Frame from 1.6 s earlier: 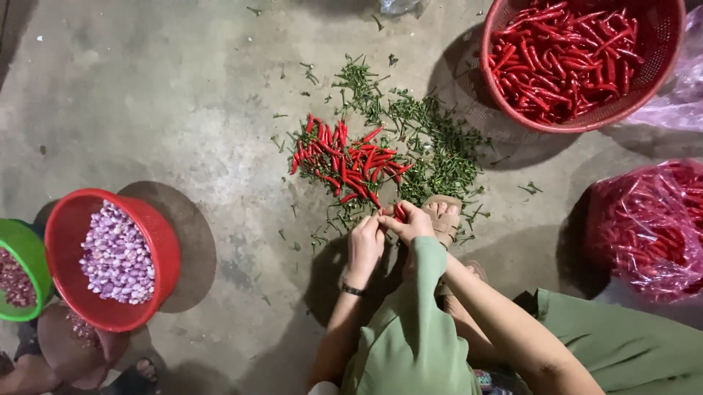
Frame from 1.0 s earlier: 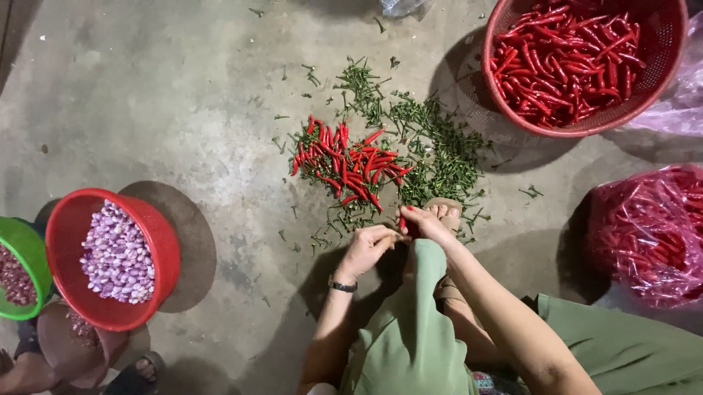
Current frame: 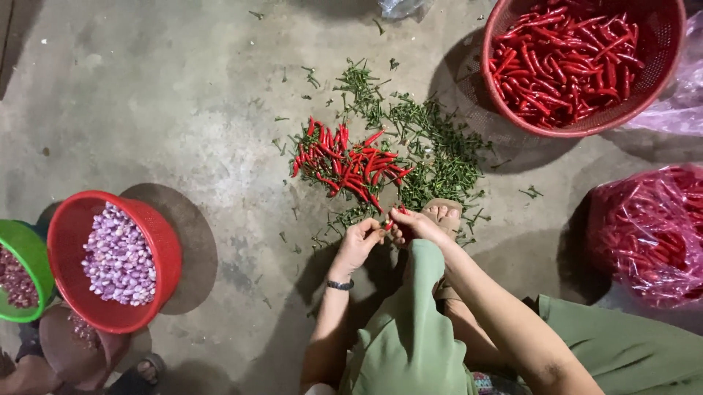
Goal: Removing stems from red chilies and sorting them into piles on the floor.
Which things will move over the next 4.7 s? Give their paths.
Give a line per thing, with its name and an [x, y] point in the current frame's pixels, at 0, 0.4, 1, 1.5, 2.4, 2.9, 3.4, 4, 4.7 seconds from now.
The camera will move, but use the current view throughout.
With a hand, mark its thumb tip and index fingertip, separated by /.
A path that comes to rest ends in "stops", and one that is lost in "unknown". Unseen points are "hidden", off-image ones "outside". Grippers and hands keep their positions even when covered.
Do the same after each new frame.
handful of red chilies: [398, 218] [406, 215] [414, 205] [405, 205] [405, 218] [404, 217] [410, 208] [428, 217] hidden
left hand: [386, 232]/[384, 238] [343, 186]/[331, 190] [360, 187]/[354, 187] [378, 219]/[384, 220] [368, 210]/[371, 211] [361, 196]/[361, 185] [374, 221]/[372, 216] [405, 237]/[410, 244] [354, 168]/[349, 150]
right hand: [389, 209]/[393, 219] [395, 210]/[398, 211] [406, 200]/[408, 206] [393, 204]/[399, 206] [399, 201]/[402, 207] [401, 196]/[400, 202] [396, 206]/[394, 197] [426, 202]/[424, 206] [478, 181]/[478, 174]

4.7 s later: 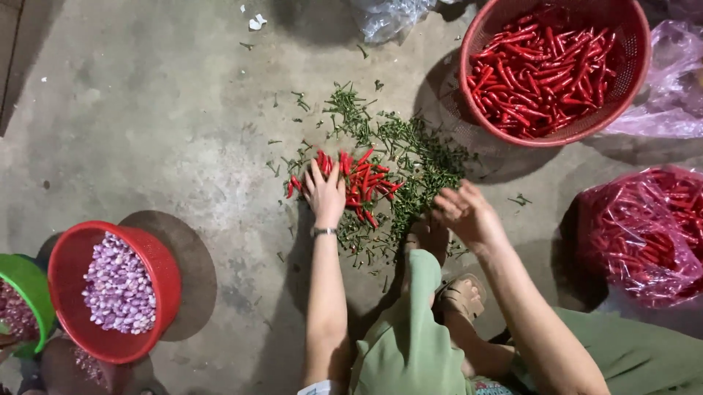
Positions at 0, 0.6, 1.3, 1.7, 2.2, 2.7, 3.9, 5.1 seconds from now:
handful of red chilies: hidden hidden [398, 221] [398, 225] [384, 217] [391, 221] [403, 213] [399, 219]
left hand: [344, 181]/[338, 163] [353, 192]/[346, 188] [369, 211]/[376, 215] [306, 184]/[298, 185] [369, 228]/[363, 223] [382, 231]/[383, 228] [359, 207]/[358, 205] [379, 236]/[380, 230]
right hand: [462, 188]/[463, 181] [404, 216]/[404, 209] [399, 205]/[395, 214] [403, 211]/[408, 205] [375, 215]/[376, 214] [390, 209]/[391, 215] [386, 215]/[392, 210] [386, 223]/[389, 217]

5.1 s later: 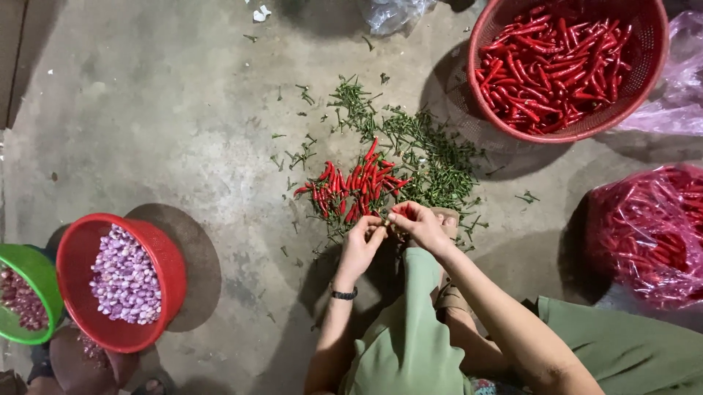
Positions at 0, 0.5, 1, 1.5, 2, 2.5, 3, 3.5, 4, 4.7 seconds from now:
left hand: [383, 231]/[383, 225] [375, 205]/[378, 212] [363, 208]/[364, 203] [373, 221]/[376, 221] [328, 186]/[324, 188] [388, 228]/[388, 235] [316, 197]/[311, 192] [375, 231]/[375, 226] [378, 209]/[379, 214] [387, 219]/[388, 221]
right hand: [390, 217]/[392, 212] [398, 206]/[394, 216] [380, 211]/[387, 200] [393, 201]/[396, 203] [388, 216]/[391, 216] [393, 211]/[395, 213] [388, 214]/[390, 219] [381, 218]/[383, 215] [391, 210]/[394, 207] [391, 201]/[390, 201]

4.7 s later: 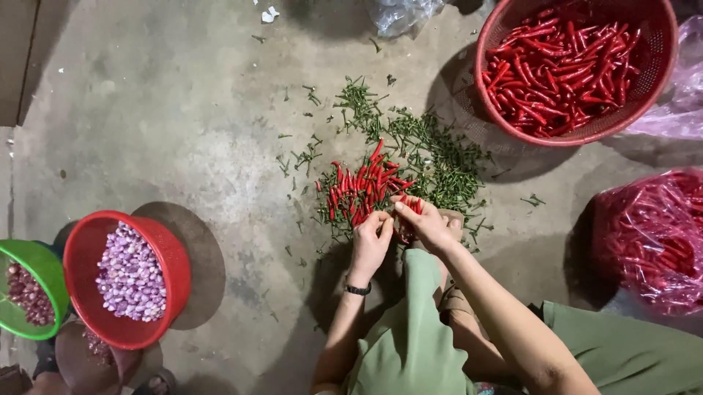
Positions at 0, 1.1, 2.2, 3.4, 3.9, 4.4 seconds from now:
pink plastic bag of chilies: [655, 240] [655, 240] [655, 240] [655, 240] [655, 240] [679, 226]
handful of red chilies: [411, 206] [407, 214] [425, 223] outside outside hidden
long red chili: hidden hidden hidden hidden [389, 247] [398, 235]
left hand: [389, 221]/[391, 222] [385, 224]/[388, 222] [316, 187]/[311, 187] [385, 220]/[384, 210] [389, 232]/[390, 215] [400, 212]/[398, 208]
right hand: [394, 203]/[393, 202] [390, 214]/[388, 206] [409, 217]/[409, 215] outside outside outside

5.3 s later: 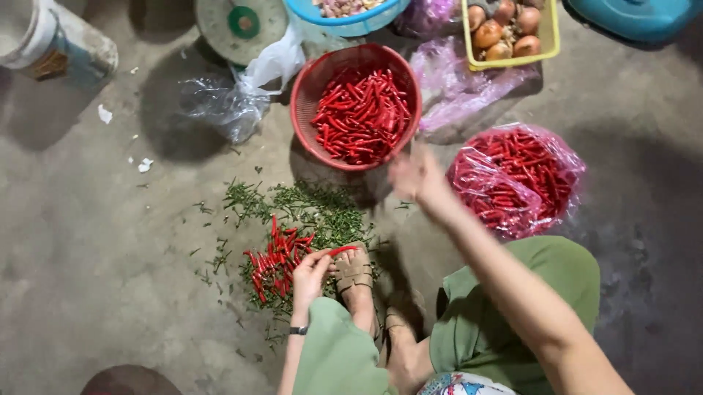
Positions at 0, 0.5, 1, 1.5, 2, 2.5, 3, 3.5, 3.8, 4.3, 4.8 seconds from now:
red plastic basket of chilies: [356, 106] [356, 106] [356, 106] [343, 106] [300, 126] stops
handful of red chilies: hidden hidden hidden hidden hidden hidden hidden [326, 259] [339, 247] [331, 254] [325, 250]
small red chili: hidden hidden hidden hidden hidden hidden [258, 235] [258, 235] [258, 235] [281, 245] [310, 260]
left hand: [327, 259]/[328, 253] [352, 264]/[350, 262] [380, 297]/[391, 289] [373, 298]/[385, 290] [375, 296]/[386, 287] [365, 293]/[372, 283] [304, 257]/[296, 253] [329, 268]/[327, 270] [288, 246]/[289, 248] [286, 253]/[286, 252] [319, 269]/[324, 272]
right hand: [408, 164]/[405, 156] [345, 249]/[343, 249] [389, 150]/[391, 150] [397, 116]/[402, 118] [391, 113]/[398, 118] [390, 189]/[395, 178] [325, 254]/[317, 255] [325, 248]/[328, 255] [336, 237]/[336, 242] [320, 259]/[321, 255] [321, 245]/[321, 244]

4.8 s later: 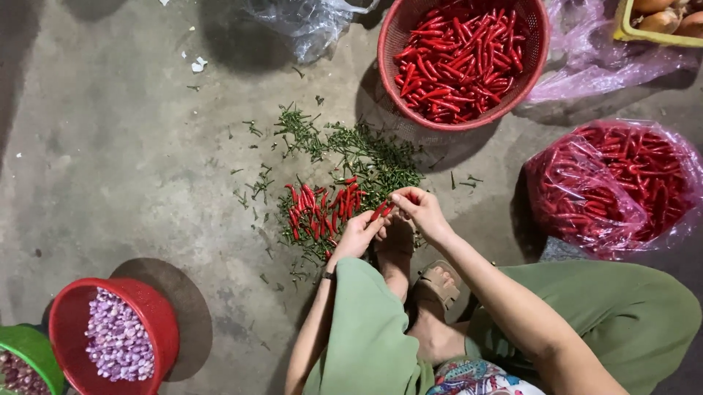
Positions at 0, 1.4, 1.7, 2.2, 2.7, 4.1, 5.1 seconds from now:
handful of red chilies: [395, 204] [394, 230] [410, 202] [406, 206] [407, 205] [397, 215] [401, 218]
left hand: [381, 220]/[386, 225] [393, 218]/[400, 228] [371, 210]/[374, 204] [373, 206]/[378, 203] [371, 191]/[374, 188] [376, 228]/[372, 225] [360, 195]/[358, 190]
right hand: [394, 197]/[392, 196] [377, 225]/[378, 219] [407, 190]/[404, 195] [404, 191]/[402, 202] [390, 207]/[393, 204] [380, 215]/[379, 214] [385, 220]/[385, 218]

